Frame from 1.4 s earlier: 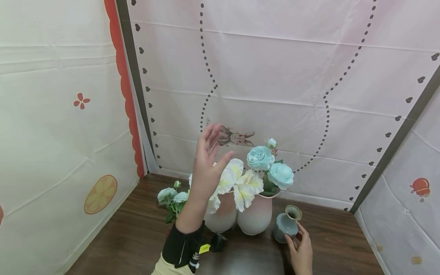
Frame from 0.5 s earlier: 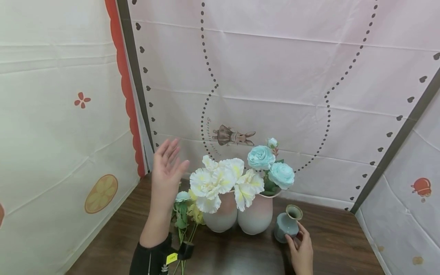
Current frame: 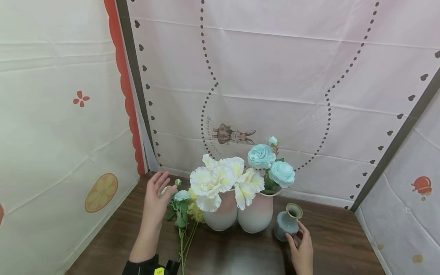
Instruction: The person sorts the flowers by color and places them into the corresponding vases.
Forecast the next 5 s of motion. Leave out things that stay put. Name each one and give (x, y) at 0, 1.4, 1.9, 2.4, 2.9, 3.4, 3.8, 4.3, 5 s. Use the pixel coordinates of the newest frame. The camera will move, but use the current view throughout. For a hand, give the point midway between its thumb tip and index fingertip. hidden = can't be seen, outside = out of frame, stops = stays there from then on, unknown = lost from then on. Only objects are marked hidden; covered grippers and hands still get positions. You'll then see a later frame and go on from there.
light blue rose stem: (180, 208) (180, 208) (179, 206) (178, 206) (177, 205) (173, 197) (169, 187) (164, 175) (179, 169)
left hand: (160, 177) (170, 226) (174, 233) (175, 235) (172, 233) (168, 228) (165, 221) (164, 214) (181, 212)

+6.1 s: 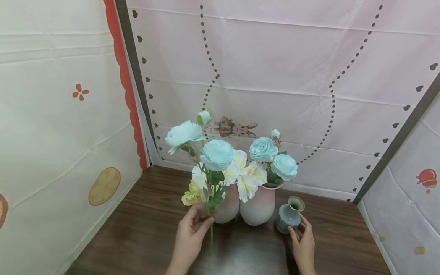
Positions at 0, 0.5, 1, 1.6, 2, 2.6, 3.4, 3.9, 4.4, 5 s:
light blue rose stem: (210, 164) (227, 164) (244, 157) (255, 148) (263, 140) (267, 124) (267, 119) (270, 117) (276, 117) (272, 131)
left hand: (205, 212) (220, 210) (234, 204) (245, 197) (252, 191) (256, 173) (262, 157) (264, 155) (266, 153) (262, 160)

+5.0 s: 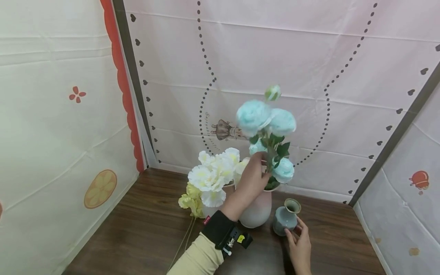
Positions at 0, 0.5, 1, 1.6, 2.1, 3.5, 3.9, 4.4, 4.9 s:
light blue rose stem: (268, 133) (259, 152) (250, 173) (253, 173) (245, 168) stops

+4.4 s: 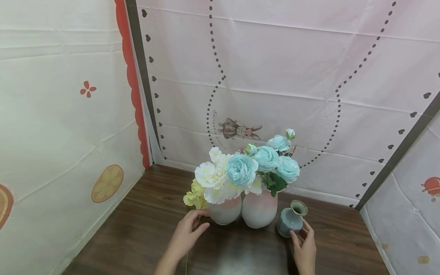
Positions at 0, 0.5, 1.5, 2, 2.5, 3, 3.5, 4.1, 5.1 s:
yellow flower with long stem: (195, 197) (195, 197) (195, 197) (195, 198) (194, 198) (193, 198) (191, 187) (188, 169) (173, 144)
left hand: (202, 216) (185, 219) (180, 231) (179, 231) (179, 234) (181, 238) (176, 232) (171, 222) (163, 208)

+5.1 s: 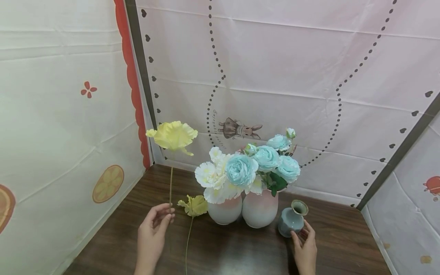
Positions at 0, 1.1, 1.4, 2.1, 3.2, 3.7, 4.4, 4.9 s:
yellow flower with long stem: (173, 144) (192, 133) (204, 135) (254, 143) (382, 181) (400, 183) (402, 161) (401, 156)
left hand: (163, 209) (179, 209) (191, 212) (221, 220) (279, 231) (290, 224) (298, 208) (302, 202)

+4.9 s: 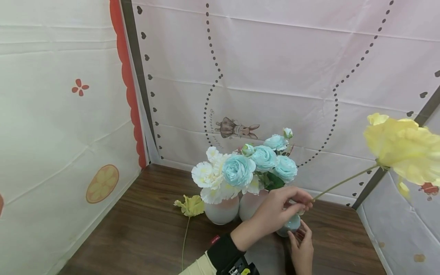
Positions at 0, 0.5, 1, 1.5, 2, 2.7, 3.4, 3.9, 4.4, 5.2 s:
yellow flower with long stem: (397, 156) (398, 166) (387, 171) (381, 167) (373, 161) (328, 184) (326, 202) (323, 214) stops
left hand: (299, 202) (302, 202) (302, 201) (301, 197) (302, 195) (282, 202) unknown

